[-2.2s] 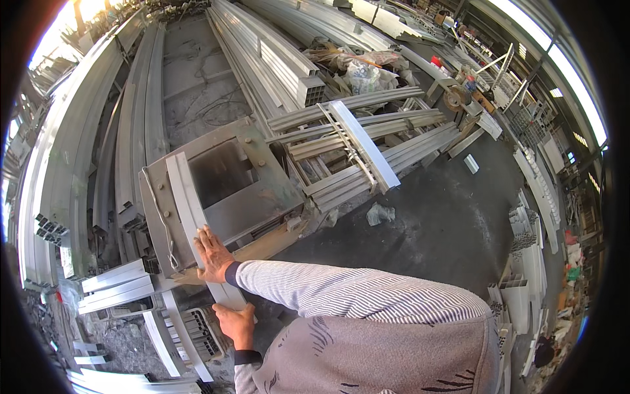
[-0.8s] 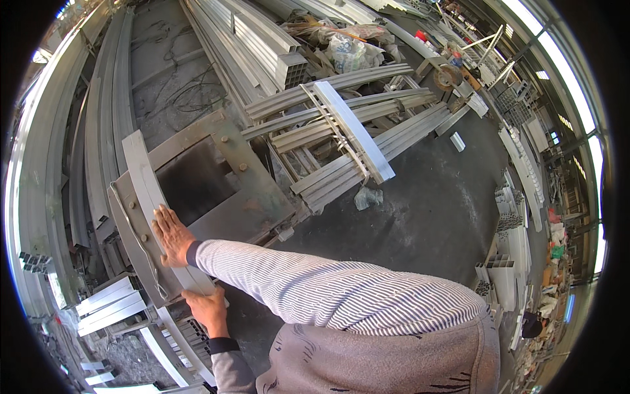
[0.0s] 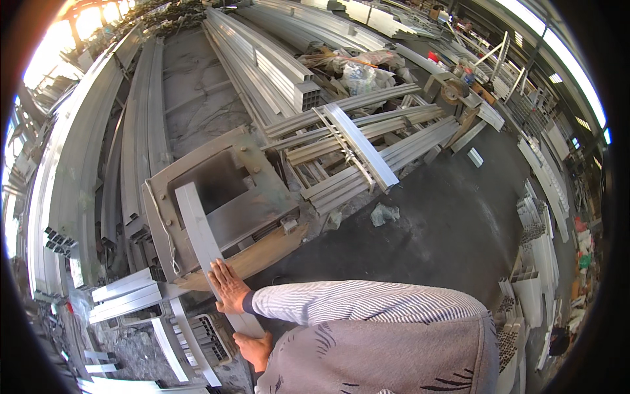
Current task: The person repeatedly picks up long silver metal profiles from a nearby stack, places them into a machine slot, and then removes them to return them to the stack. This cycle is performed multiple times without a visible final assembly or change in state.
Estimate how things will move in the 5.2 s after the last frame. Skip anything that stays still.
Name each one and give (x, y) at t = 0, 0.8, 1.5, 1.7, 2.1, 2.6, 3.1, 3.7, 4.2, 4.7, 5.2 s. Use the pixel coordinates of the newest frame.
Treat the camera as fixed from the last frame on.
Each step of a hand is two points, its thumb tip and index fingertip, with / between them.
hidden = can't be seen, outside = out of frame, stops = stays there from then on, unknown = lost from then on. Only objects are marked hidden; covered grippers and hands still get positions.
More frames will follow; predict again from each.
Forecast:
pair of silver metal profiles: (212, 264) (177, 190) (191, 230) (198, 252) (209, 279) (181, 229) (172, 205) (195, 263) (219, 303) (227, 329) (230, 347)
left hand: (266, 333)/(236, 335) (220, 262)/(189, 259) (258, 297)/(230, 299) (270, 313)/(244, 316) (284, 337)/(260, 342) (247, 303)/(221, 305) (230, 274)/(204, 274) (263, 324)/(236, 327) (277, 346)/(250, 348) (278, 369)/(252, 370) outside
right hand: (218, 303)/(211, 271) (179, 225)/(180, 197) (208, 263)/(201, 234) (218, 279)/(209, 250) (231, 309)/(220, 281) (196, 267)/(189, 239) (183, 237)/(178, 209) (211, 291)/(201, 263) (225, 315)/(217, 286) (239, 321)/(229, 296) (238, 331)/(234, 334)

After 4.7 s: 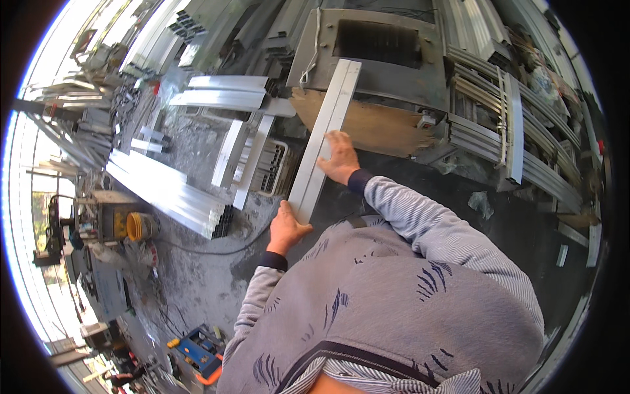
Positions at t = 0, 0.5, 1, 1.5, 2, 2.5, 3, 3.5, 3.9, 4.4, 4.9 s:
pair of silver metal profiles: (323, 138) (322, 141) (264, 152) (228, 170) (235, 149) (241, 148) (240, 139) (263, 146) stops
left hand: (309, 226)/(288, 209) (306, 269)/(288, 250) (293, 239)/(271, 228) (256, 216)/(239, 205) (258, 184)/(246, 173) (261, 183)/(250, 173) (264, 177)/(249, 165) (286, 217)/(278, 215) (308, 227)/(301, 229) (322, 198)/(316, 199) (359, 198)/(351, 196)
right hand: (320, 159)/(331, 134) (316, 162)/(308, 164) (274, 207)/(269, 182) (355, 81)/(360, 69) (375, 75)/(377, 64) (378, 71)/(384, 61) (366, 79)/(369, 67) (336, 92)/(343, 77) (337, 96)/(340, 78) (457, 202)/(462, 198) (489, 213)/(491, 215)

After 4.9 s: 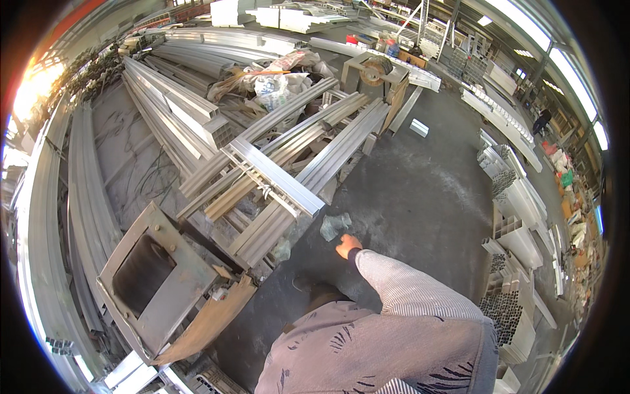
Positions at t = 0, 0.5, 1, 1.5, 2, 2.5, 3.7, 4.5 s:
pair of silver metal profiles: (279, 175) (270, 169) (264, 169) (263, 175) (200, 166) (170, 188) (162, 254) (164, 295)
left hand: (268, 356)/(265, 359) (271, 365)/(265, 367) (297, 378)/(292, 382) (266, 352)/(258, 352) (242, 277)/(230, 269) (226, 311)/(221, 309) (224, 344)/(213, 337) (220, 341)/(223, 337)
right hand: (338, 245)/(342, 240) (298, 208)/(309, 188) (294, 208)/(300, 187) (274, 197)/(280, 198) (213, 258)/(232, 223) (194, 305)/(209, 253) (178, 310)/(191, 278) (180, 320)/(180, 289)

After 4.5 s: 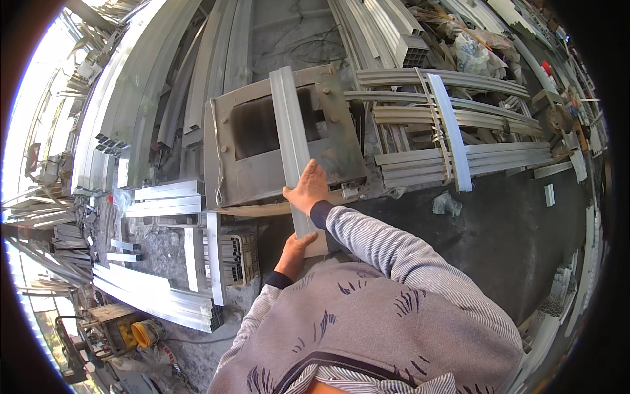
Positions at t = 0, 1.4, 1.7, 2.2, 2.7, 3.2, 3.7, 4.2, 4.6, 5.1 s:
pair of silver metal profiles: (295, 158) (288, 163) (287, 182) (288, 192) (276, 121) (278, 112) (282, 144) (287, 193) (273, 214) (261, 208)
left hand: (315, 234)/(317, 231) (305, 233)/(308, 230) (307, 256)/(309, 252) (307, 269)/(308, 262) (290, 203)/(293, 203) (288, 188)/(291, 190) (298, 229)/(299, 226) (302, 275)/(306, 268) (293, 287)/(296, 282) (274, 286)/(284, 281)
right hand: (286, 188)/(311, 160) (281, 190)/(284, 164) (282, 211)/(286, 185) (280, 226)/(284, 200) (269, 163)/(275, 137) (265, 149)/(271, 124) (270, 184)/(277, 156) (277, 227)/(281, 199) (265, 243)/(267, 216) (254, 239)/(259, 209)

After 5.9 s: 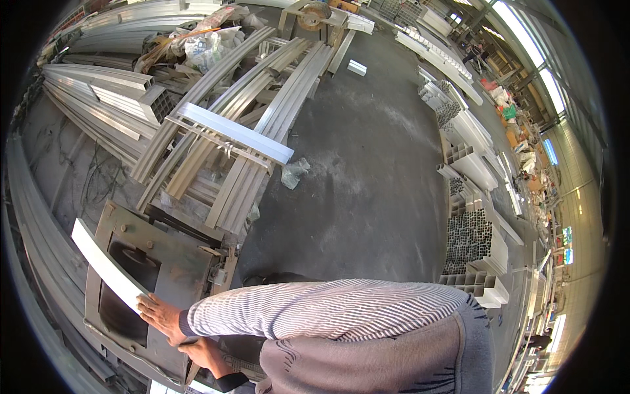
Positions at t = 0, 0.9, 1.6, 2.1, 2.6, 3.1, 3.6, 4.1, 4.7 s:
pair of silver metal profiles: (128, 291) (155, 308) (190, 341) (127, 292) (123, 275) (164, 301) (192, 322) (153, 310) (123, 277)
left hand: (196, 329)/(182, 343) (231, 337)/(210, 351) (289, 361)/(270, 377) (208, 320)/(192, 338) (203, 302)/(186, 321) (256, 324)/(238, 341) (287, 343)/(272, 359) (246, 336)/(231, 352) (205, 305)/(187, 323)
right hand: (163, 339)/(139, 313) (201, 353)/(170, 330) (250, 376)/(226, 366) (158, 325)/(138, 309) (152, 306)/(130, 289) (204, 333)/(178, 319) (242, 355)/(216, 344) (197, 346)/(171, 333) (156, 312)/(133, 297)

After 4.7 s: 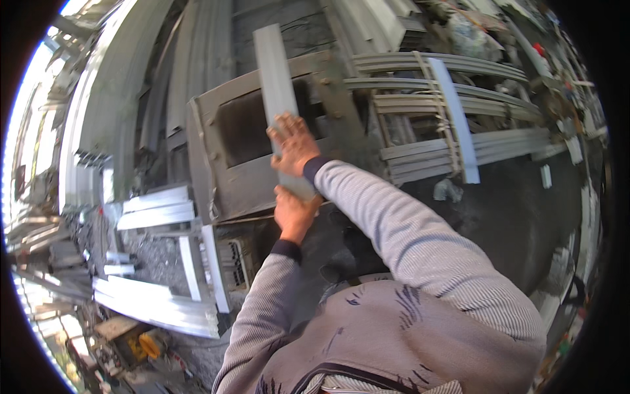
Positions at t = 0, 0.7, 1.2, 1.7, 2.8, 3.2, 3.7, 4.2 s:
pair of silver metal profiles: (282, 108) (277, 171) (278, 193) (277, 206) (279, 234) (291, 231) (284, 185) (272, 110)
left hand: (317, 197)/(285, 191) (311, 261)/(281, 251) (305, 281)/(278, 271) (301, 292)/(273, 282) (283, 308)/(272, 302) (299, 306)/(284, 296) (308, 272)/(313, 266) (293, 176)/(300, 177)

